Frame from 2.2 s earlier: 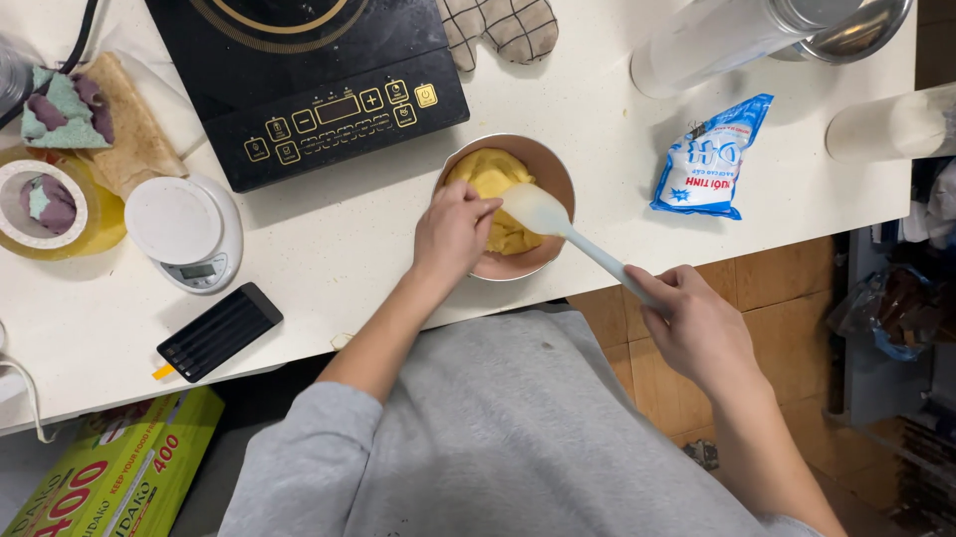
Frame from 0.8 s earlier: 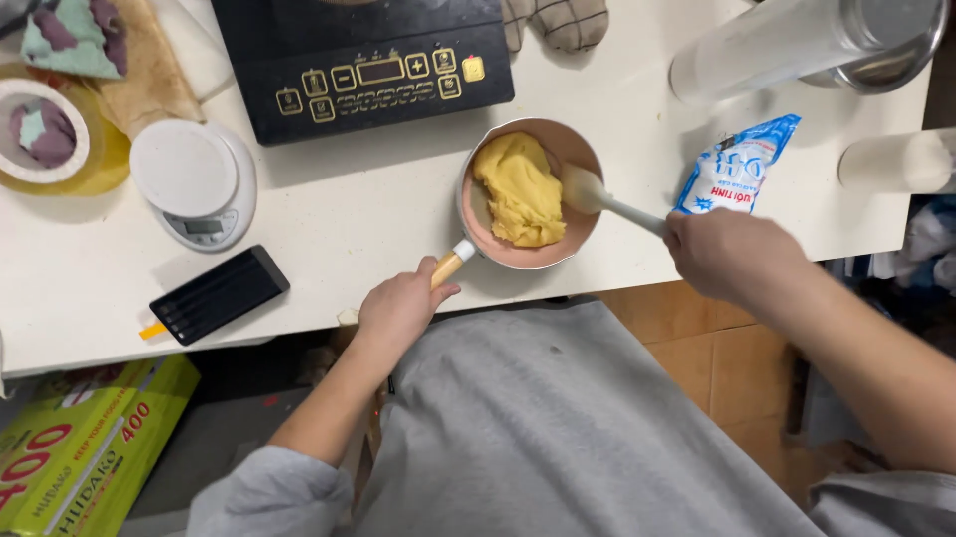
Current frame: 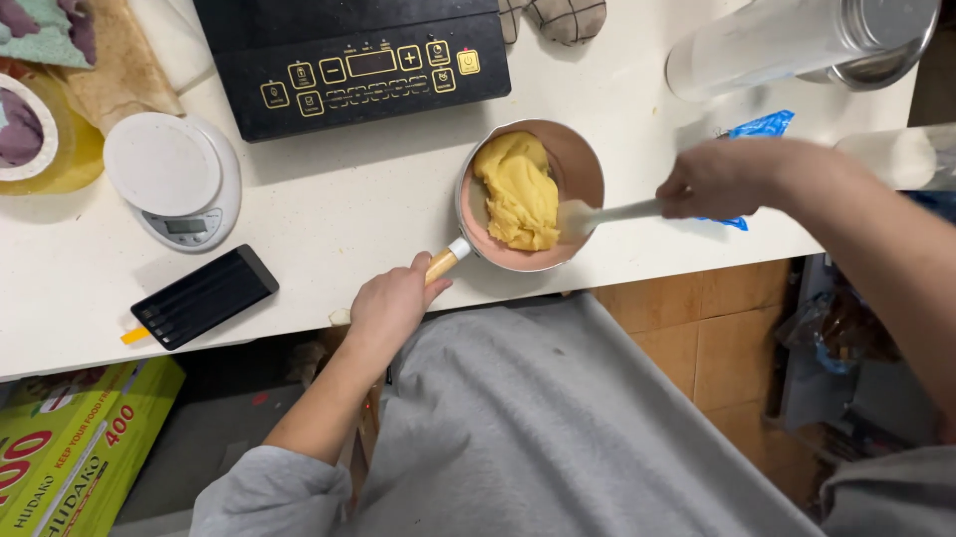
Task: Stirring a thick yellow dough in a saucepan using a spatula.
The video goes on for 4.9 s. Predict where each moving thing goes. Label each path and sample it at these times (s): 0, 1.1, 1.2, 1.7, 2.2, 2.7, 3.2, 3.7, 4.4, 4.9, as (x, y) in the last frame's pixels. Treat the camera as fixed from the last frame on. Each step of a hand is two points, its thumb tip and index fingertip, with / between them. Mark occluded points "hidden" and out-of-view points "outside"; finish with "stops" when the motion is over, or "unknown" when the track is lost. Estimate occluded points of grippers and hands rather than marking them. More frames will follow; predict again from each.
pale blue silicone spatula: (621, 213) (589, 213) (567, 216) (566, 204) (568, 227) (604, 227) (593, 245) (553, 233) (601, 248) (619, 272)
right hand: (669, 216)/(668, 218) (634, 288)/(620, 243) (606, 270)/(594, 232) (610, 249)/(602, 223) (613, 276)/(597, 253) (651, 277)/(637, 247) (634, 302)/(621, 273) (606, 283)/(579, 245) (657, 294)/(629, 258) (693, 322)/(671, 285)

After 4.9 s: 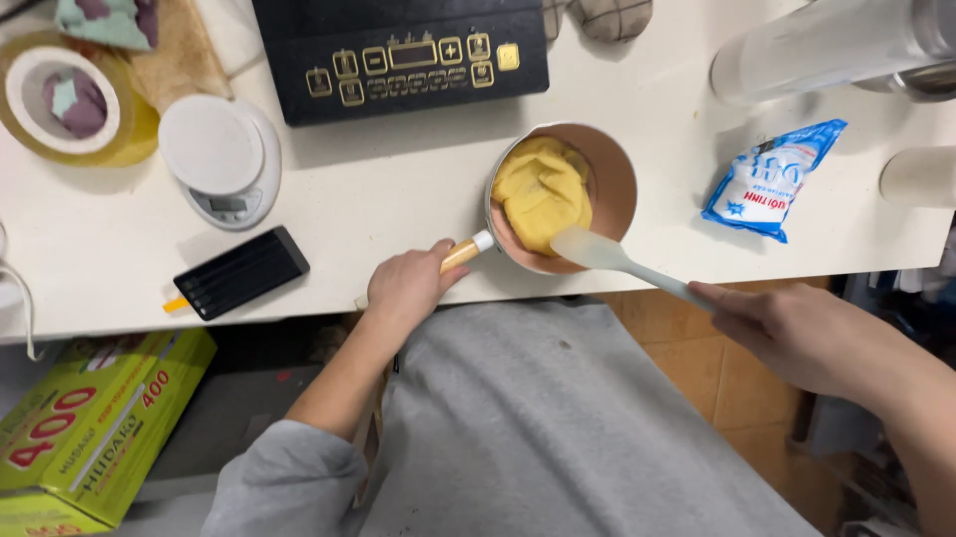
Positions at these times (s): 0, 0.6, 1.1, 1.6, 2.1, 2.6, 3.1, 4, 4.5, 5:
pale blue silicone spatula: (642, 272) (572, 240) (618, 251) (625, 260) (597, 241) (661, 250) (668, 225) (629, 217) (628, 208) (639, 204)
right hand: (718, 325)/(697, 288) (631, 288)/(601, 253) (686, 291)/(673, 271) (694, 309)/(672, 274) (660, 276)/(664, 274) (718, 276)/(681, 259) (733, 268)/(710, 251) (684, 253)/(679, 245) (674, 243)/(666, 232) (695, 243)/(665, 215)

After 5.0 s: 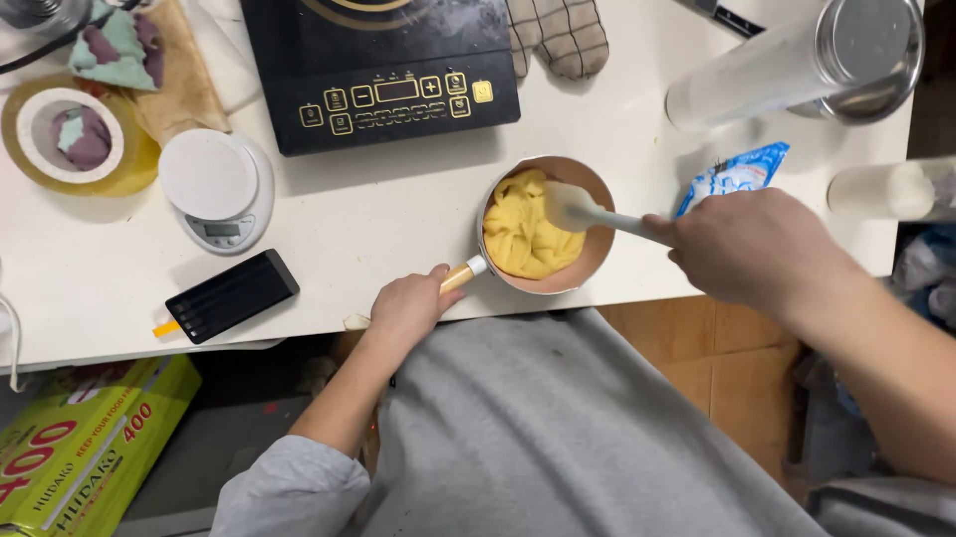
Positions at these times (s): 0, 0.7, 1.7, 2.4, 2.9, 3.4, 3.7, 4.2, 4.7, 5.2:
pale blue silicone spatula: (615, 221) (662, 234) (629, 252) (638, 230) (636, 247) (636, 237) (652, 256) (631, 266) (600, 272) (684, 255)
right hand: (667, 254)/(640, 230) (656, 247)/(630, 232) (646, 270)/(636, 259) (652, 260)/(621, 252) (625, 285)/(597, 262) (637, 280)/(614, 255) (682, 288)/(675, 278) (664, 300)/(679, 311) (613, 300)/(629, 306) (629, 269)/(637, 267)

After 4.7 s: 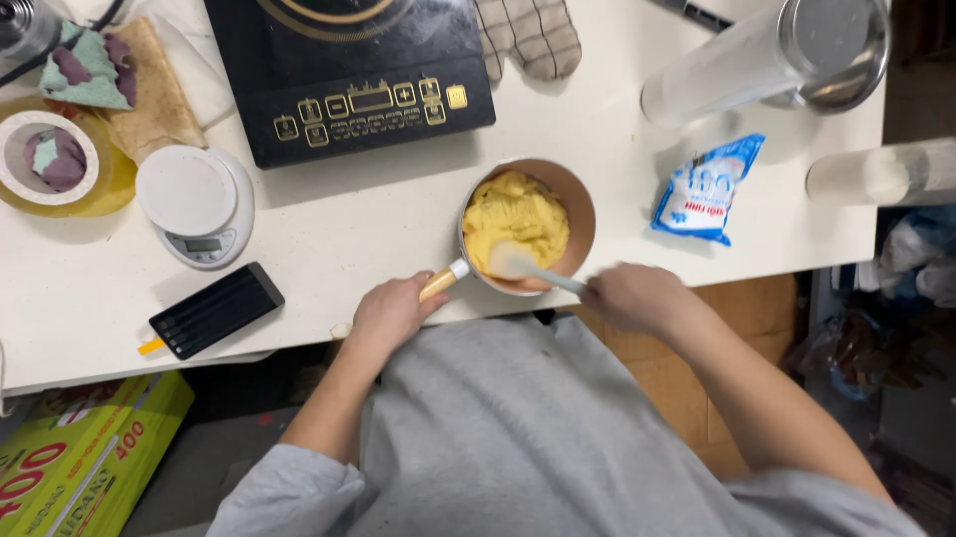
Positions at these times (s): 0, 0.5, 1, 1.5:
pale blue silicone spatula: (556, 279) (638, 258) (821, 349) (821, 349)
pink wooden-handled saucepan with yellow dough: (526, 227) (525, 222) (446, 218) (315, 226)
left hand: (447, 298)/(432, 279) (441, 293)/(421, 279) (369, 290)/(348, 269) (251, 291)/(221, 286)
right hand: (599, 300)/(615, 305) (614, 267)/(622, 265) (606, 314)/(602, 264) outside

